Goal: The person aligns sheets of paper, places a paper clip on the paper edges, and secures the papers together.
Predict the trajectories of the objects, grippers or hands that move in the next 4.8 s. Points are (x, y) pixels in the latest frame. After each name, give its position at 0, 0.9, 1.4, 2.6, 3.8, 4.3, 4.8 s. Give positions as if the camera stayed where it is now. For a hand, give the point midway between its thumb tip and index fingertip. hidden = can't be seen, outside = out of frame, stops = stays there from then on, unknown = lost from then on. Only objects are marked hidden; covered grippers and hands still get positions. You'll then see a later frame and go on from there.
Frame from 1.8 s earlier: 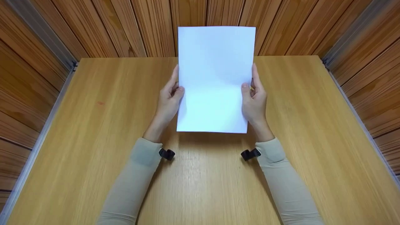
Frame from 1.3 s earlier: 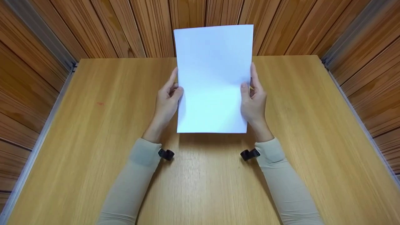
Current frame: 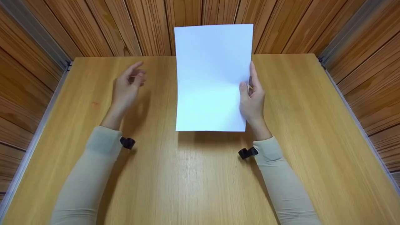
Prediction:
left hand: (146, 69) (130, 72) (118, 73) (100, 96) (98, 103) stops

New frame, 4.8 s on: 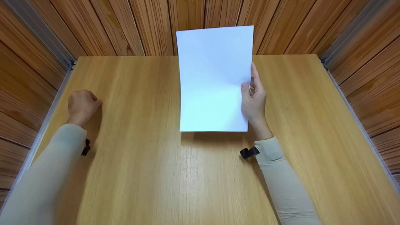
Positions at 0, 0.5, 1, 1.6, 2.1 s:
left hand: (102, 102) (102, 100) (106, 98) (115, 86) (132, 73)

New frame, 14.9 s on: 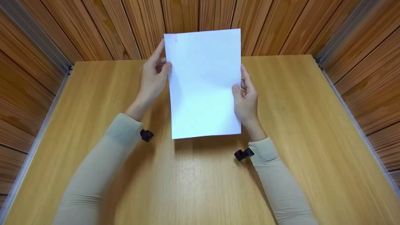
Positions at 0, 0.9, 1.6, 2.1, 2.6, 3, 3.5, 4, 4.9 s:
small pink paper clip: (175, 38) (174, 39) (177, 38) (179, 39) (179, 42) (180, 42) (181, 43) (180, 42) (180, 47)
left hand: (170, 51) (172, 68) (175, 72) (176, 75) (176, 78) (177, 79) (177, 80) stops
right hand: (242, 75) (240, 75) (242, 75) (241, 76) (240, 77) (240, 77) (240, 78) (238, 78) (235, 81)

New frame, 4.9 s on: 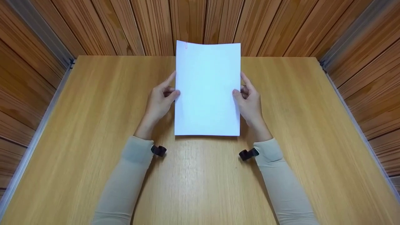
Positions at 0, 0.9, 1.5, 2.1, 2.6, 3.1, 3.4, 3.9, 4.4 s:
stack of white paper sheets: (208, 91) (206, 94) (205, 98) (204, 101) (203, 104) stops
small pink paper clip: (186, 46) (186, 52) (185, 59) (184, 66) (186, 71) (185, 74) stops
left hand: (181, 81) (180, 84) (180, 87) (180, 91) (181, 93) (181, 95) stops
right hand: (241, 82) (239, 85) (236, 88) (232, 90) (231, 92) (229, 92) (228, 93) (227, 96) (227, 97)

